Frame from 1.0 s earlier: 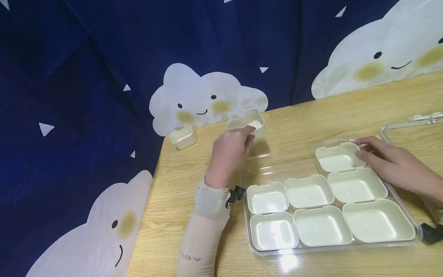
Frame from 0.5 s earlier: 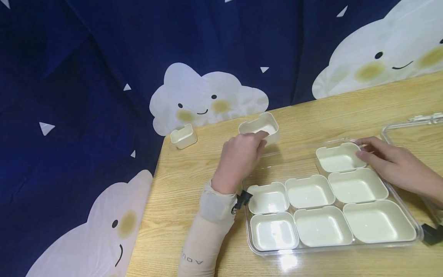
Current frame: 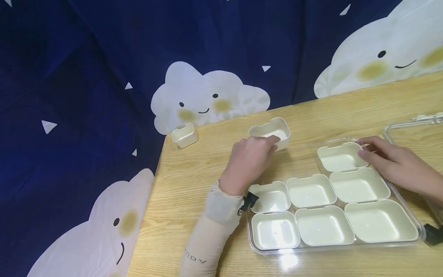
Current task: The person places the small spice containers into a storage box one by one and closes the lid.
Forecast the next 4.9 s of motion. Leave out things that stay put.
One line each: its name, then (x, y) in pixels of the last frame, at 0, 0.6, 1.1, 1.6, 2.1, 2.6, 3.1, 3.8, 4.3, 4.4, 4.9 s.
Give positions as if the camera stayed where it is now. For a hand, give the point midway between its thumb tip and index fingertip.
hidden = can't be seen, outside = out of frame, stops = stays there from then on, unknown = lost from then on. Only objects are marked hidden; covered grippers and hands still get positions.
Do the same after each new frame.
small cream plastic spice container: (271, 134) (282, 141) (291, 148) (298, 155) (301, 160) (302, 163) stops
left hand: (276, 148) (287, 152) (292, 162) (299, 169) (301, 172) (299, 181) (298, 183) (302, 183) (305, 185) stops

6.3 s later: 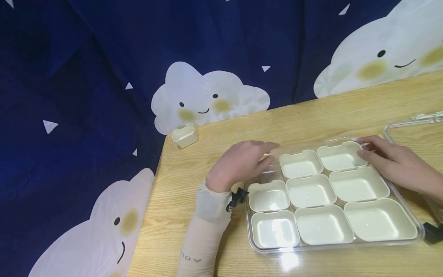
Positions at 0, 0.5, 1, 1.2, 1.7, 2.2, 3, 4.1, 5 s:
left hand: (278, 152) (261, 143) (243, 135) (236, 133) (219, 130) (208, 131) (197, 132) (196, 136) (197, 139)

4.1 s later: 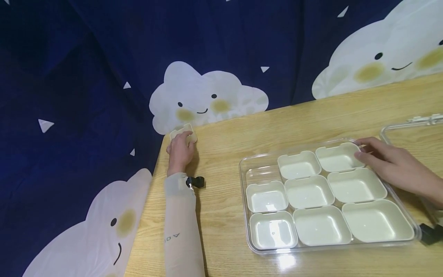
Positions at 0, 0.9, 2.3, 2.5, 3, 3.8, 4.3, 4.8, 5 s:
small cream plastic spice container: (183, 135) (190, 136) (205, 137) (207, 137) (211, 137) (216, 137) (219, 134) (224, 132) (226, 133)
left hand: (195, 136) (196, 139) (209, 139) (210, 139) (213, 138) (216, 136) (219, 134) (223, 134) (225, 134)

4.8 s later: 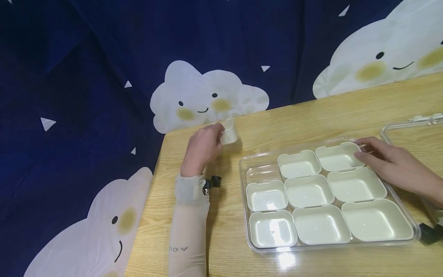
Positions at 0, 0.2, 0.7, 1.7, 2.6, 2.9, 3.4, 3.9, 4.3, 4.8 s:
small cream plastic spice container: (224, 132) (226, 132) (232, 132) (243, 137) (257, 150) (264, 156) (264, 162) (265, 165) (265, 167) (265, 169)
left hand: (223, 133) (226, 133) (232, 135) (242, 146) (252, 158) (261, 162) (258, 168) (261, 171) (263, 175) (257, 176)

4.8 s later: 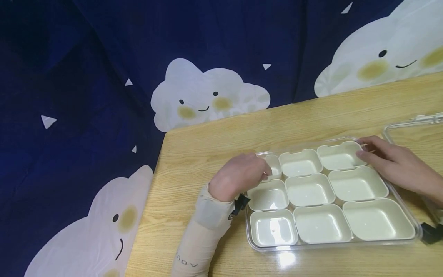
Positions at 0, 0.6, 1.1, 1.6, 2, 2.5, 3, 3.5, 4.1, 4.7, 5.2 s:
left hand: (258, 175) (253, 175) (254, 175) (254, 175) (254, 175) (268, 179) (266, 160) (261, 153) stops

